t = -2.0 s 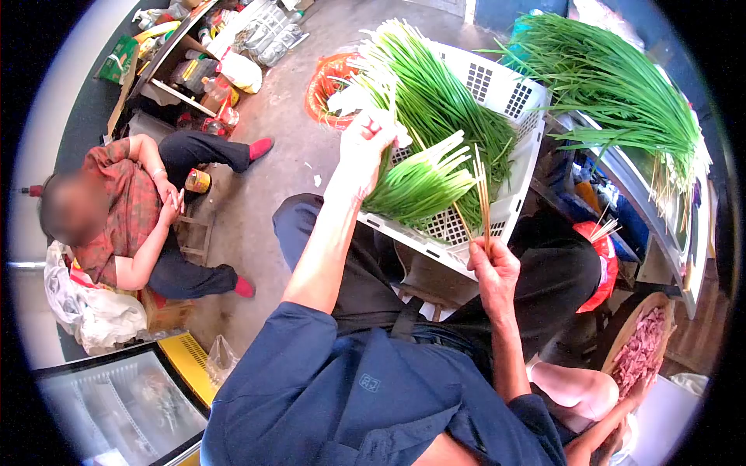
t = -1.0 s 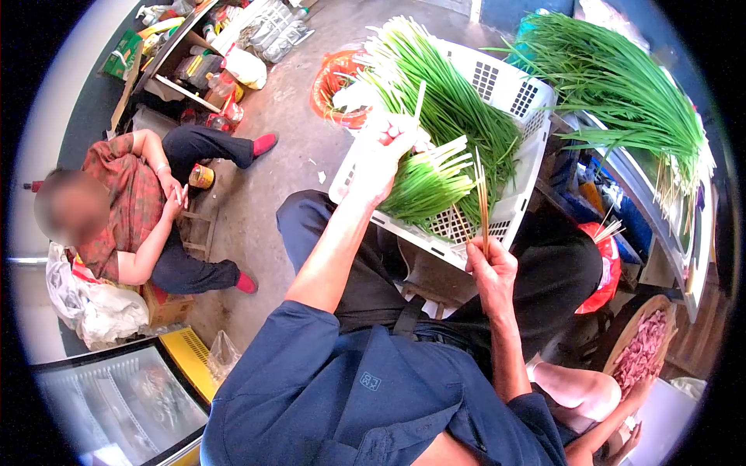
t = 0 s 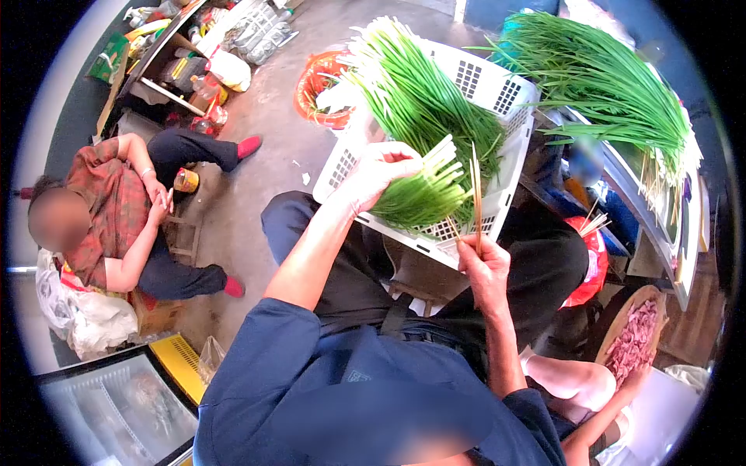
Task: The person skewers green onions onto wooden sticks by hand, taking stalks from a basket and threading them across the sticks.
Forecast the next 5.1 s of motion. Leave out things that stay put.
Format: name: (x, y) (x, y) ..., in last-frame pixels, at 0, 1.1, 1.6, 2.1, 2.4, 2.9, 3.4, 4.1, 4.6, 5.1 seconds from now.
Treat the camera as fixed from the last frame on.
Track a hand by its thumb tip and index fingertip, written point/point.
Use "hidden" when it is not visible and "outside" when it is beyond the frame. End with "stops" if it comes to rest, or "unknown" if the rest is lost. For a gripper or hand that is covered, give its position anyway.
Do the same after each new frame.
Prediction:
wooden skewer pair loaded with green onions: (445, 189) (499, 51) (626, 105) hidden hidden hidden hidden hidden hidden hidden
pair of wooden skewers: hidden hidden (691, 175) (669, 225) (560, 208) (502, 209) (495, 197) (463, 159) (453, 108) (449, 107)
left hand: (415, 169)/(399, 118) (396, 168)/(401, 154) (399, 162)/(401, 152) (402, 167)/(404, 159) (392, 168)/(394, 161) (354, 155)/(356, 150) (324, 110)/(327, 107) (342, 111)/(342, 107) (388, 105)/(377, 109) (379, 98)/(371, 101)
right hand: (460, 244)/(457, 246) (587, 133)/(587, 147) (684, 161)/(684, 158) (664, 219)/(648, 215) (547, 232)/(528, 234) (497, 262)/(487, 256) (494, 252)/(496, 249) (469, 202)/(475, 210) (461, 144)/(465, 152) (460, 145)/(457, 152)

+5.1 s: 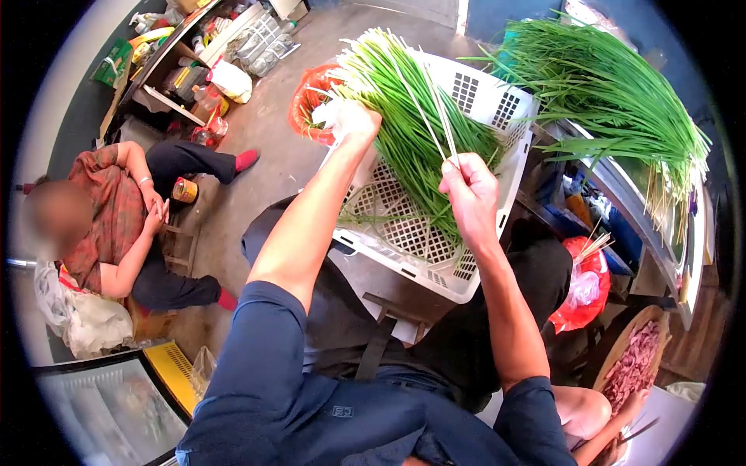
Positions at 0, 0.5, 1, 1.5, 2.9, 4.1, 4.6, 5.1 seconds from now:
pair of wooden skewers: (436, 122) (428, 125) (414, 130) (406, 136) (418, 144) (437, 139) (433, 139) (423, 139)
green onion stalk: hidden (355, 120) (355, 142) (353, 139) (361, 145) (423, 173) (418, 171) (414, 170)
green onion stalk: hidden hidden hidden hidden hidden hidden (353, 127) (368, 135)
left hand: (370, 114)/(363, 117) (355, 110)/(356, 102) (355, 106)/(357, 102) (351, 99)/(355, 90) (359, 113)/(367, 113) (369, 122)/(373, 128) (348, 110)/(346, 114) (366, 113)/(367, 105)
right hand: (448, 164)/(445, 171) (441, 173)/(439, 178) (430, 176)/(427, 176) (424, 183)/(422, 181) (441, 192)/(439, 192) (454, 188)/(453, 192) (451, 188)/(450, 190) (443, 190)/(440, 192)

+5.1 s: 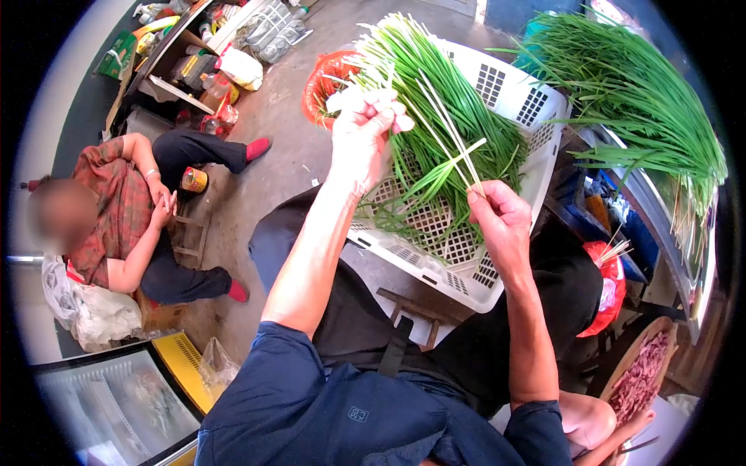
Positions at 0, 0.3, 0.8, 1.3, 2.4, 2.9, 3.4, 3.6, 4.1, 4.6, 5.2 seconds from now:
pair of wooden skewers: (452, 137) (446, 142) (447, 143) (448, 145) (465, 140) (477, 144) (473, 144) (480, 143) (467, 146) (449, 153) (450, 156)
green onion stalk: (441, 171) (436, 174) (438, 176) (439, 178) (462, 181) (470, 181) (465, 184) (470, 183) (460, 189) (447, 192) (446, 194)
green onion stalk: (392, 130) (397, 140) (393, 142) (398, 141) (463, 175) (472, 173) (468, 177) (475, 177) (465, 180) (450, 185) (450, 187)
green onion stalk: hidden hidden hidden hidden hidden hidden hidden (399, 129) (393, 137) (396, 149) (396, 150)
left hand: (390, 106)/(391, 97) (394, 111)/(395, 95) (390, 108)/(393, 90) (391, 106)/(392, 90) (411, 129)/(405, 132) (385, 108)/(384, 119) (394, 106)/(397, 118) (397, 112)/(396, 124) (392, 118)/(395, 110) (391, 119)/(392, 113) (395, 120)/(394, 118)

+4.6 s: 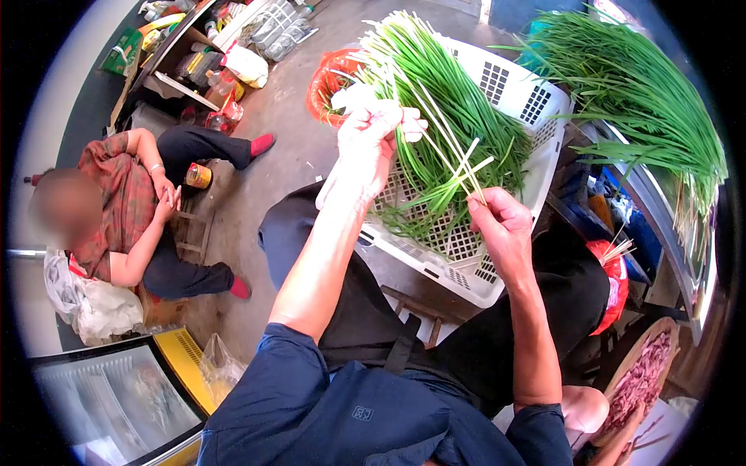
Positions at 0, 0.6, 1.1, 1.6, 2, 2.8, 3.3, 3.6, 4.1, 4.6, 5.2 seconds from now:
pair of wooden skewers: (452, 147) (453, 149) (456, 154) (469, 144) (469, 142) (463, 145) (454, 153) (447, 154) (448, 155) (455, 152) (463, 149)
green onion stalk: (400, 142) (400, 142) (408, 150) (461, 176) (461, 176) (454, 179) (445, 184) (442, 184) (443, 184) hidden hidden
green onion stalk: hidden hidden hidden hidden hidden (386, 148) (399, 150) (399, 151) (398, 150) (392, 151) (449, 178)
left hand: (395, 112)/(396, 107) (399, 113)/(398, 112) (407, 123)/(413, 122) (403, 146)/(399, 141) (394, 131)/(395, 124) (377, 120)/(379, 113) (396, 123)/(396, 123) (394, 121)/(396, 118) (391, 120)/(390, 121) (385, 119)/(391, 120) (457, 170)/(459, 171)
right hand: (472, 204)/(469, 206) (472, 206)/(469, 209) (475, 210)/(472, 213) (486, 200)/(483, 204) (487, 201)/(486, 204) (481, 203)/(480, 206) (471, 208)/(469, 211) stops

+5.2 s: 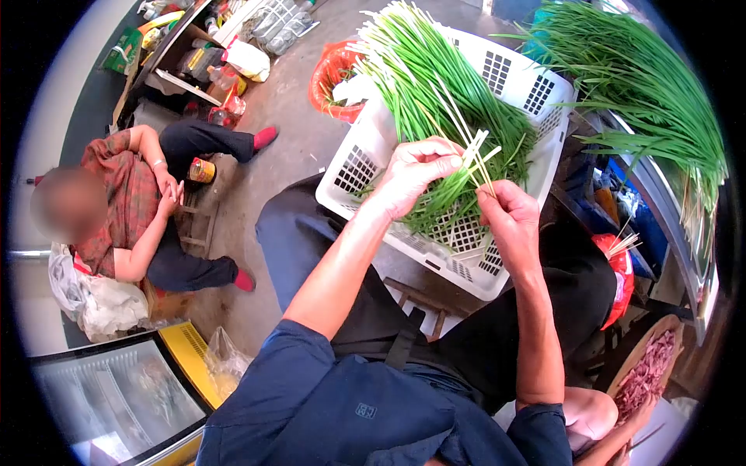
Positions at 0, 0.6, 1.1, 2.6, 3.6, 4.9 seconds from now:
green onion stalk: (450, 168) (466, 163) hidden hidden hidden hidden
green onion stalk: hidden (405, 110) (401, 122) (402, 131) (411, 132) hidden
left hand: (458, 159)/(459, 160) (408, 94)/(404, 100) (408, 100)/(407, 96) (400, 100)/(404, 94) (409, 106)/(417, 107) (366, 82)/(359, 83)

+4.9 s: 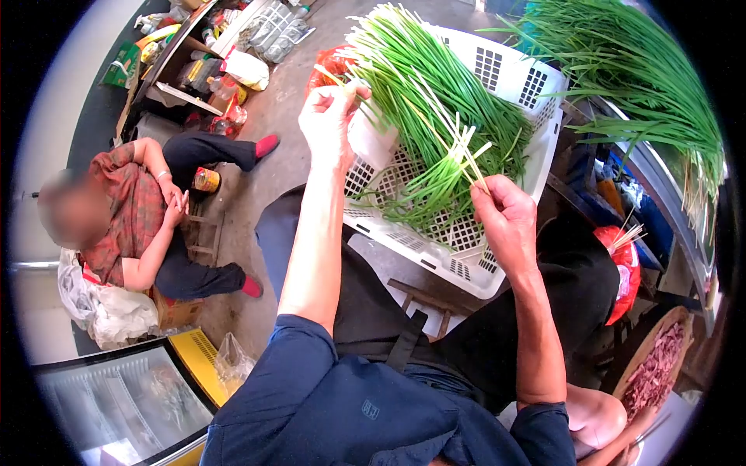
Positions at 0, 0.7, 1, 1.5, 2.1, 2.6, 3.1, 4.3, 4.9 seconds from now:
pair of wooden skewers: (455, 134) (445, 136) (441, 137) (445, 138) (454, 138) (455, 132) (456, 130) (440, 141) (443, 143)
green onion stalk: (364, 105) (385, 137) (390, 137) (391, 137) (440, 161) hidden hidden hidden hidden
green onion stalk: hidden hidden hidden hidden hidden hidden (385, 111) (389, 136) (393, 144)
left hand: (351, 87)/(345, 89) (383, 103)/(385, 91) (383, 101)/(387, 91) (388, 103)/(391, 95) (448, 159)/(450, 147) (403, 110)/(394, 116) (386, 98)/(387, 100) (382, 110)/(382, 93) (384, 114)/(392, 114)

